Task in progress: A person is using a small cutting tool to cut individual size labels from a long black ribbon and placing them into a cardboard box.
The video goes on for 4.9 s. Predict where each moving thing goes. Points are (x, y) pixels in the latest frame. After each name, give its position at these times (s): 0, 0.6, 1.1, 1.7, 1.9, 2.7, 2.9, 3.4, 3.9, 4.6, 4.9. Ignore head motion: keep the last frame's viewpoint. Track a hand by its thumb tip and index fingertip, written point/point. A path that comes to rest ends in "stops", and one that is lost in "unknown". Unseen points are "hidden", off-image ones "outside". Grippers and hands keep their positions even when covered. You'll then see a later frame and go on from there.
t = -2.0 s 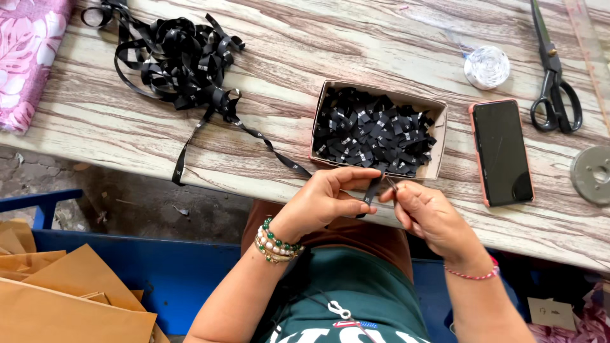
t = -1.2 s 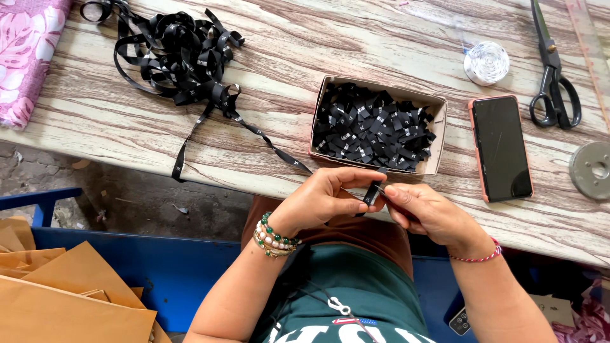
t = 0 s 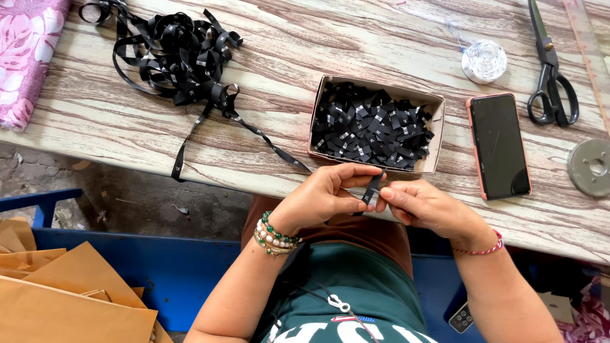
small red thread snips: (380, 193) (380, 193) (385, 183) (404, 179) (400, 181) (387, 192) (380, 194) (375, 194) (374, 197) (396, 182) (394, 175)
left hand: (367, 209)/(382, 170) (366, 207)/(380, 170) (367, 204)/(380, 163) (371, 189)/(368, 129) (374, 197)/(376, 138) (368, 202)/(382, 172) (368, 205)/(383, 174) (363, 208)/(382, 172) (363, 209)/(384, 174) (373, 189)/(370, 125) (370, 194)/(378, 138)
right hand: (377, 182)/(397, 217) (379, 185)/(398, 218) (390, 179)/(387, 204) (392, 189)/(387, 186) (379, 186)/(381, 185) (392, 185)/(391, 212) (383, 184)/(396, 221) (375, 185)/(390, 215) (376, 192)/(382, 217) (401, 179)/(385, 192) (375, 184)/(375, 181)

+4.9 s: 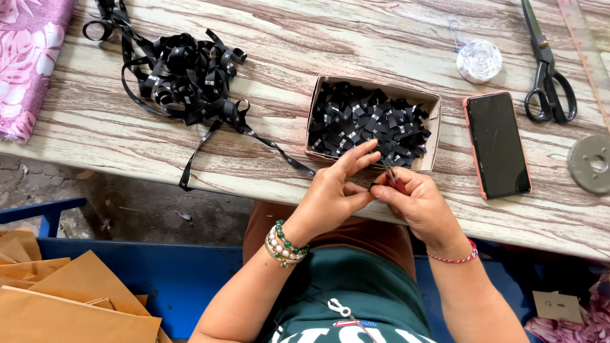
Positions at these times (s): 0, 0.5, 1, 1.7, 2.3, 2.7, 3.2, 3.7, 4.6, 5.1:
long black label ribbon: (189, 80) (199, 88) (199, 90) (201, 91) (202, 92) (203, 91) (203, 92) (202, 90) (162, 79) outside
small red thread snips: (392, 177) (401, 167) (380, 195) (373, 196) (373, 197) (372, 198) (381, 189) (399, 175) (467, 195) (480, 224)
left hand: (368, 197)/(374, 141) (365, 197)/(382, 178) (366, 207)/(380, 173) (364, 209)/(380, 173) (363, 209)/(381, 171) (364, 211)/(383, 173) (364, 204)/(379, 159) (361, 191)/(380, 127) (195, 125)/(205, 96) unknown
right hand: (373, 187)/(373, 184) (385, 174)/(383, 176) (384, 187)/(391, 218) (373, 189)/(386, 221) (376, 190)/(381, 217) (374, 193)/(380, 219) (389, 187)/(384, 210) (393, 185)/(385, 181) (447, 208)/(441, 207) (576, 274)/(554, 268)

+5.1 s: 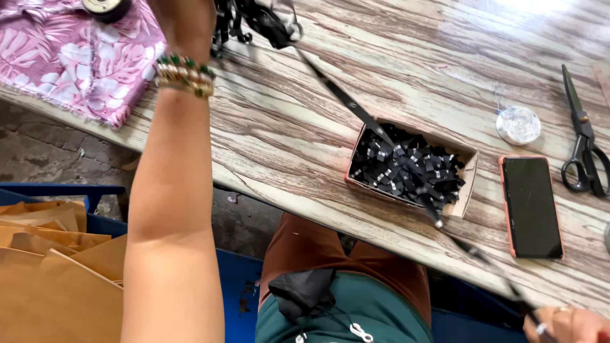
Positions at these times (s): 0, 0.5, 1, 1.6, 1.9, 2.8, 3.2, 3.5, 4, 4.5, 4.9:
long black label ribbon: (267, 27) (268, 50) (278, 70) (283, 70) (281, 71) (274, 78) (272, 78) (272, 73) (274, 71) (270, 74) (270, 74)
small red thread snips: (507, 274) (516, 302) (441, 209) (437, 212) (442, 215) (399, 231) (396, 232) (411, 224) (424, 216) (435, 210) (438, 215)
right hand: outside/(582, 335) (515, 293)/(498, 307) (419, 218)/(423, 219) (417, 209)/(417, 199) (431, 216)/(424, 213) (403, 225)/(407, 254) (401, 226)/(402, 251) (419, 223)/(412, 246) (417, 223)/(408, 221) (414, 215)/(413, 215) (435, 217)/(423, 221)

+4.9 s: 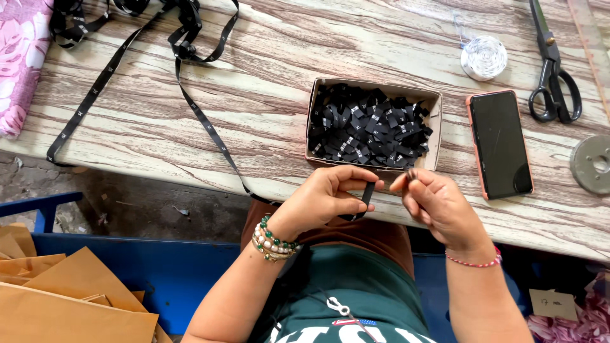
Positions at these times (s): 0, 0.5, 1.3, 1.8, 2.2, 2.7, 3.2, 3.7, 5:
long black label ribbon: (185, 38) (184, 41) (186, 39) (186, 37) (188, 43) (182, 42) (180, 46) (182, 50) (185, 43)
small red thread snips: (411, 177) (377, 200) (373, 203) (394, 182) (409, 174) (401, 176) (378, 196) (374, 204) (396, 192)
left hand: (368, 207)/(380, 176) (367, 213)/(383, 176) (368, 213)/(385, 173) (365, 196)/(374, 119) (372, 209)/(382, 162) (367, 215)/(385, 181) (369, 215)/(382, 176) (371, 218)/(385, 180) (364, 195)/(370, 125)
right hand: (408, 180)/(395, 186) (378, 191)/(395, 226) (378, 196)/(386, 223) (388, 188)/(381, 193) (389, 182)/(389, 184) (403, 175)/(389, 187) (386, 189)/(397, 222) (376, 195)/(397, 227) (401, 184)/(386, 200)

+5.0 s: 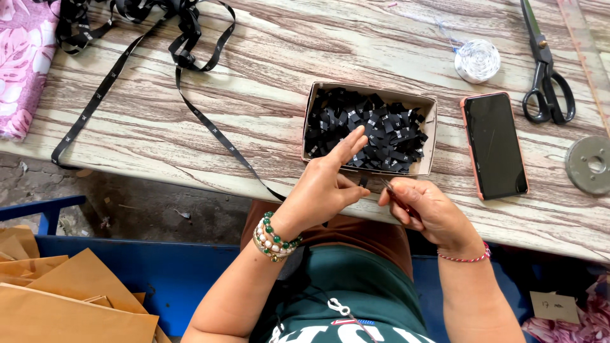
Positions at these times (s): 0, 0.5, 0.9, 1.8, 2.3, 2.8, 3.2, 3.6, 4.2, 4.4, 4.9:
small red thread snips: (392, 191) (403, 180) (410, 173) (377, 200) (378, 201) (376, 206) (372, 207) (373, 206) (369, 209) (378, 206) (393, 186)
left hand: (359, 195)/(364, 126) (373, 209)/(385, 152) (375, 215)/(391, 190) (367, 215)/(384, 178) (362, 218)/(381, 178) (360, 220)/(381, 180) (360, 221)/(380, 180) (361, 219)/(382, 181) (361, 221)/(385, 182) (365, 216)/(388, 170) (351, 194)/(364, 127)
right hand: (396, 184)/(382, 199) (386, 191)/(386, 192) (392, 184)/(390, 186) (383, 195)/(396, 229) (385, 194)/(399, 228) (378, 198)/(395, 231) (375, 202)/(395, 231) (376, 198)/(392, 229) (375, 205)/(381, 226) (385, 200)/(387, 223) (387, 197)/(381, 197)

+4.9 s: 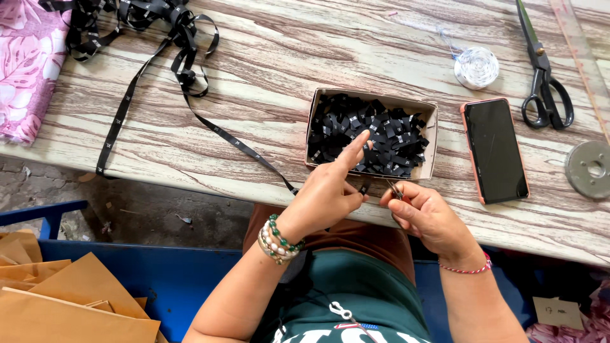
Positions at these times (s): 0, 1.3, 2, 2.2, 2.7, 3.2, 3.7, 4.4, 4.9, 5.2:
long black label ribbon: (185, 57) (187, 64) (192, 71) (193, 71) (192, 69) (193, 67) (202, 66) (202, 71) (202, 70) (203, 66)
small red thread snips: (395, 191) (406, 191) (373, 207) (372, 208) (377, 200) (398, 188) (408, 177) (375, 201) (370, 204) (385, 194)
cut black size label: hidden hidden hidden hidden hidden hidden hidden hidden (373, 194) (374, 167)
left hand: (354, 198)/(366, 132) (367, 213)/(379, 181) (365, 221)/(383, 186) (366, 223)/(383, 187) (365, 216)/(379, 176) (372, 211)/(376, 146) (372, 213)/(386, 188) (365, 214)/(380, 180) (365, 215)/(382, 181) (370, 205)/(379, 155)
right hand: (390, 201)/(383, 201) (404, 191)/(395, 199) (375, 197)/(393, 228) (376, 199)/(392, 229) (385, 195)/(383, 218) (382, 195)/(379, 195) (388, 182)/(387, 184) (377, 189)/(394, 228) (375, 198)/(381, 223) (391, 192)/(386, 215)

